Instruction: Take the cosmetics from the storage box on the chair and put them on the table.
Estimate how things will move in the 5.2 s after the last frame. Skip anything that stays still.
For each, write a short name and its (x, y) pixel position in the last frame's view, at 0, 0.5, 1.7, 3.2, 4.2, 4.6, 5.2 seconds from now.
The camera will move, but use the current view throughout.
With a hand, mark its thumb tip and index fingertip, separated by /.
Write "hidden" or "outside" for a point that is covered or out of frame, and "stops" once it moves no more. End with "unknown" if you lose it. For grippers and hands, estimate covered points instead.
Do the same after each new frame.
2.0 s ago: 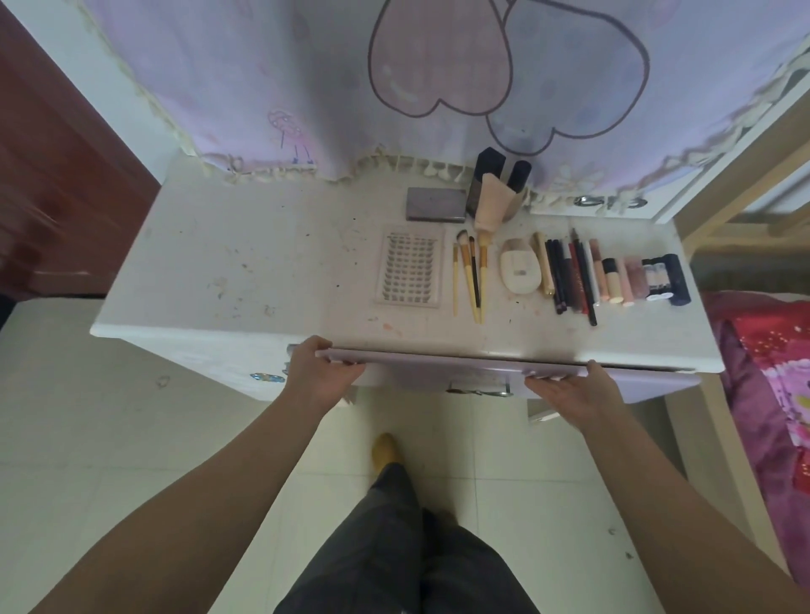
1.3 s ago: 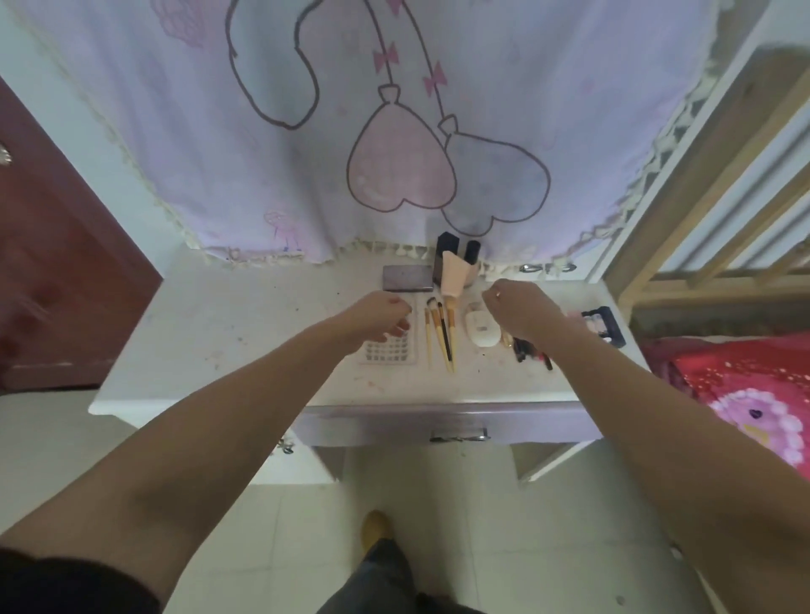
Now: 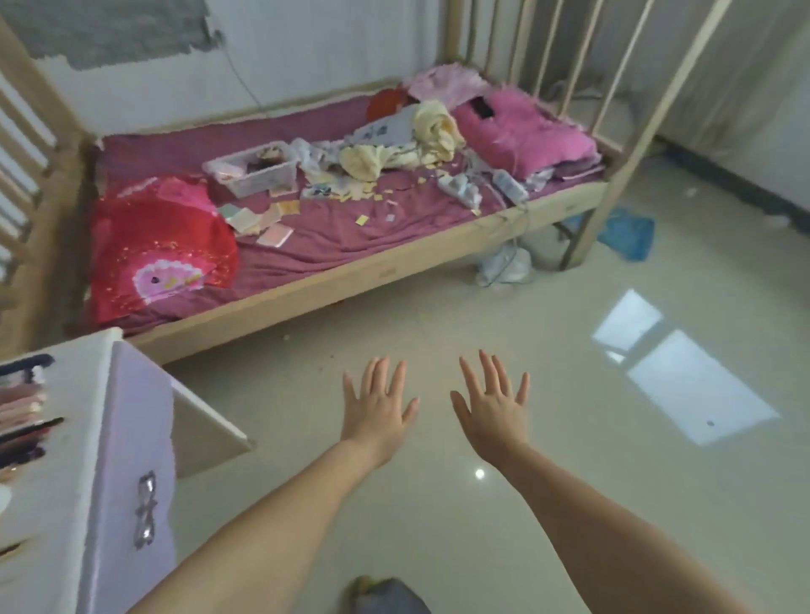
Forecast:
left hand: (416, 392)/(401, 354) outside outside outside outside outside outside
right hand: (455, 389)/(463, 354) outside outside outside outside outside outside

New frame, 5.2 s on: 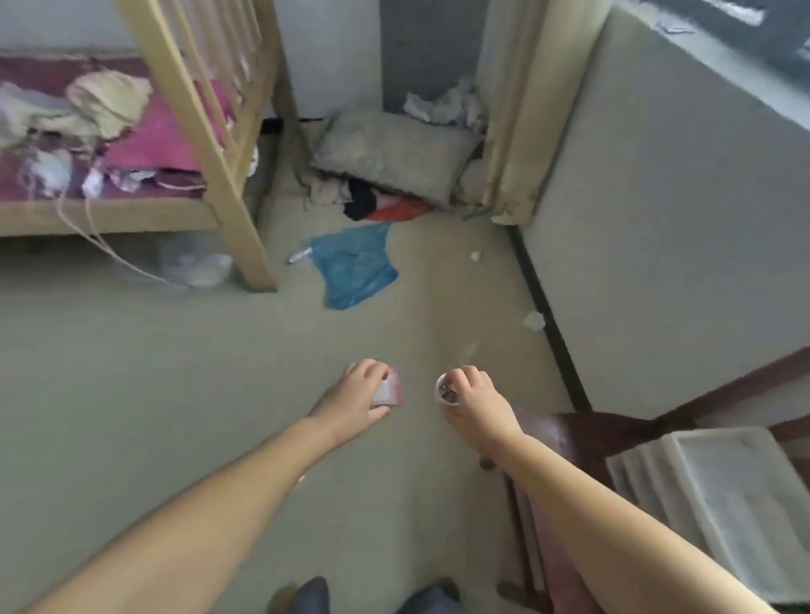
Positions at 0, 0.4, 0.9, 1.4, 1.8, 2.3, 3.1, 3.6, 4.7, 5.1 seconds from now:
pink square blush compact: (396, 390) outside outside outside outside outside outside outside outside outside
small clear square case: (385, 391) outside outside outside outside outside outside outside outside outside
small round cosmetic pot: (448, 390) (68, 451) outside outside outside outside outside outside outside outside
left hand: (390, 401)/(385, 375) outside outside outside outside outside outside outside outside outside
right hand: (447, 397)/(447, 382) (95, 455)/(95, 435) outside outside outside outside outside outside outside outside

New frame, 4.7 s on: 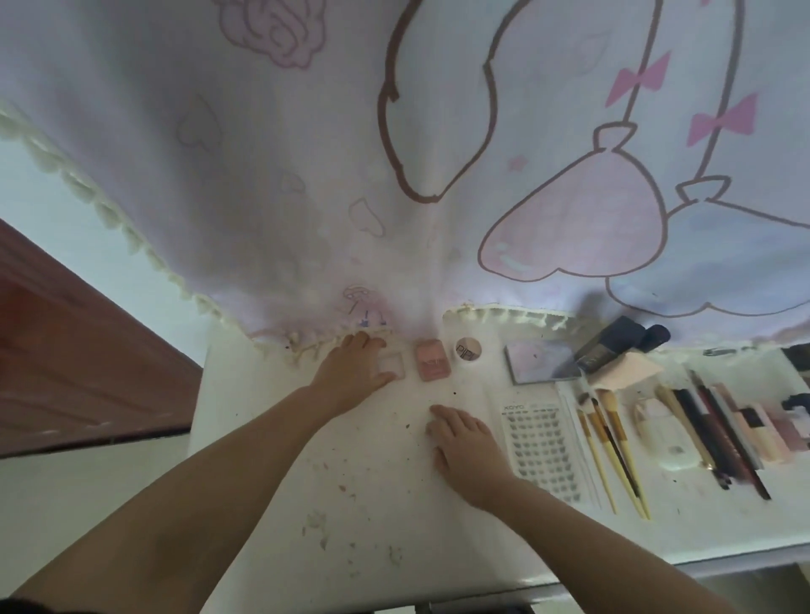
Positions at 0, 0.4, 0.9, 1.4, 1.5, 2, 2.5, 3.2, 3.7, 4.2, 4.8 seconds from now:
small clear square case: (390, 365) (379, 415) (354, 524) hidden hidden hidden hidden hidden hidden hidden hidden
left hand: (395, 371)/(382, 341) (447, 412)/(440, 393) outside unknown
right hand: (437, 448)/(430, 433) (486, 426)/(504, 409) outside unknown

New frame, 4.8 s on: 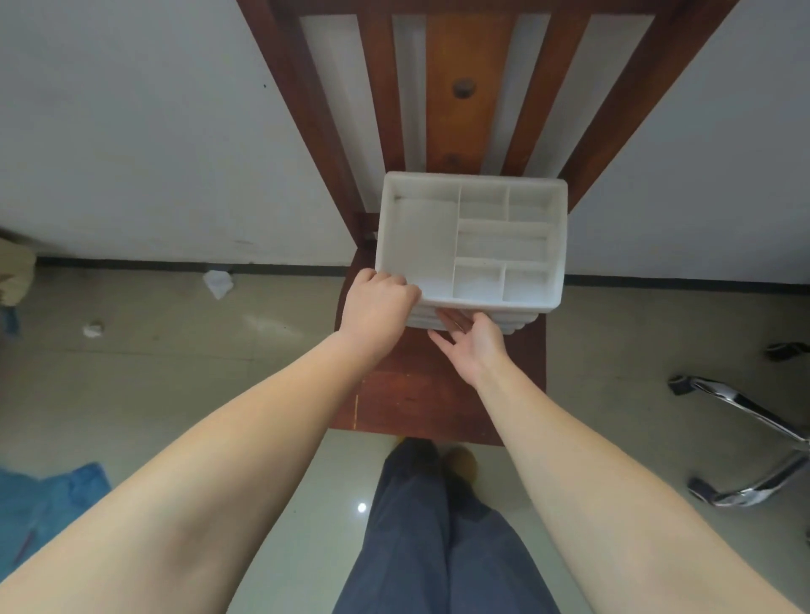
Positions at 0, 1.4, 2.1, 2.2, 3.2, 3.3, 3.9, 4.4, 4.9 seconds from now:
clear plastic organizer drawer: (466, 315) (460, 361) (463, 363) (463, 363) (469, 314) (468, 313) hidden hidden hidden
rounded pink compact: hidden (435, 330) (445, 331) (445, 334) (436, 362) (438, 350) (245, 452) outside hidden
clear-cased pink eyeshadow palette: hidden (490, 331) (483, 333) (484, 335) (498, 364) (497, 354) (309, 404) outside hidden
left hand: (386, 327)/(400, 320) (423, 295)/(420, 294) (425, 344)/(443, 302) (429, 349)/(445, 303) (440, 385)/(433, 309) (441, 370)/(435, 303) (278, 478)/(228, 422) outside unknown
right hand: (461, 313)/(452, 299) (455, 418)/(457, 387) (495, 353)/(480, 323) (492, 355)/(480, 326) (486, 368)/(498, 315) (486, 360)/(497, 318) (328, 419)/(328, 376) outside unknown

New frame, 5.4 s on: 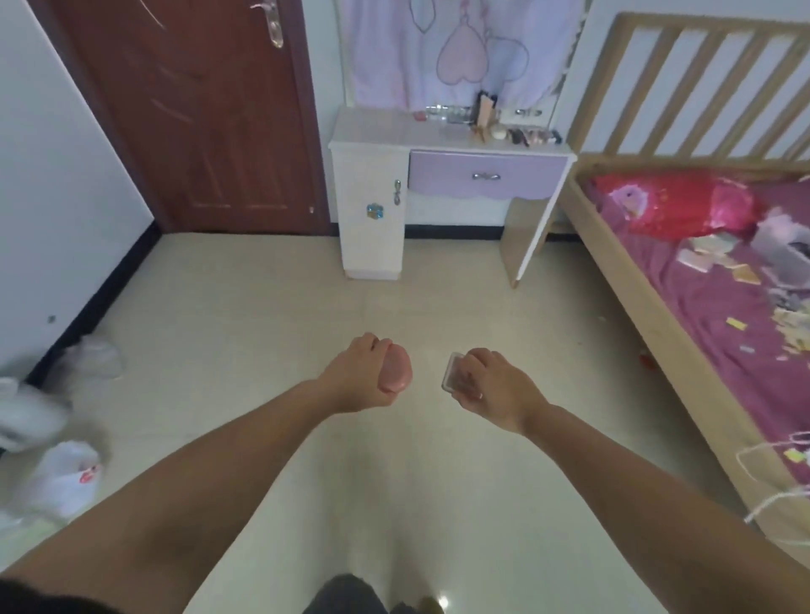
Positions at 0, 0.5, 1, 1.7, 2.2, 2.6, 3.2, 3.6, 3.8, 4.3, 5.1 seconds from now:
rounded pink compact: (395, 368) (397, 212) (403, 142) (409, 117) (409, 118) hidden hidden hidden hidden hidden hidden
clear-cased pink eyeshadow palette: (457, 375) (438, 216) (434, 146) (424, 116) (424, 121) hidden hidden hidden hidden hidden hidden
left hand: (397, 389)/(389, 341) (399, 228)/(391, 204) (406, 154)/(398, 140) (409, 126)/(407, 118) (412, 125)/(412, 115) (464, 86)/(470, 91) (462, 204)/(490, 215) (392, 345)/(416, 369) (391, 445)/(417, 487) outside unknown
right hand: (456, 392)/(466, 374) (438, 227)/(443, 220) (434, 156)/(439, 154) (423, 122)/(425, 120) (425, 127)/(429, 125) (477, 94)/(489, 95) (440, 214)/(465, 242) (328, 370)/(330, 403) (299, 468)/(291, 515) outside unknown

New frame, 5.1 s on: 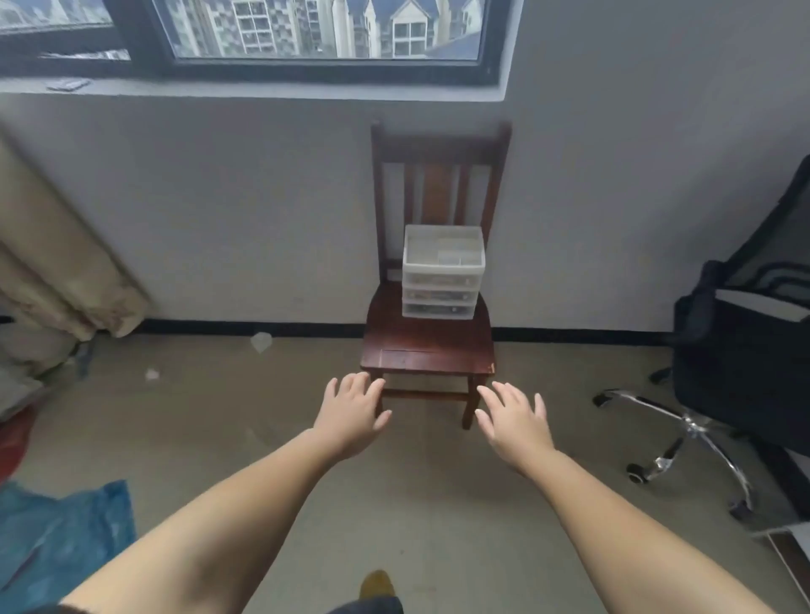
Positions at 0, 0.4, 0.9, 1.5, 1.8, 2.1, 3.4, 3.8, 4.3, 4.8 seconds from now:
clear plastic organizer drawer: (440, 296) (440, 296) (440, 296) (447, 294) (447, 294) (447, 315) (440, 299) (441, 303) (441, 283) (439, 266)
white square compact: hidden hidden hidden hidden hidden (428, 278) (428, 294) (427, 326) (424, 302) (373, 294)
brown square eyeshadow palette: hidden hidden hidden hidden hidden (450, 306) (454, 295) (456, 327) (453, 306) (393, 286)
left hand: (390, 406)/(380, 376) (419, 295)/(414, 277) (413, 288)/(424, 262) (408, 293)/(422, 271) (412, 285)/(424, 262) (412, 284)/(424, 258) (424, 304)/(429, 284) (424, 333)/(428, 317) (420, 309)/(426, 290) (379, 302)/(360, 287)
right hand: (480, 407)/(481, 383) (462, 308)/(465, 302) (445, 294)/(440, 290) (440, 287)/(438, 287) (439, 296)/(439, 290) (440, 327)/(441, 327) (452, 302)/(452, 290) (456, 331)/(452, 321) (453, 308)/(450, 295) (400, 292)/(391, 283)

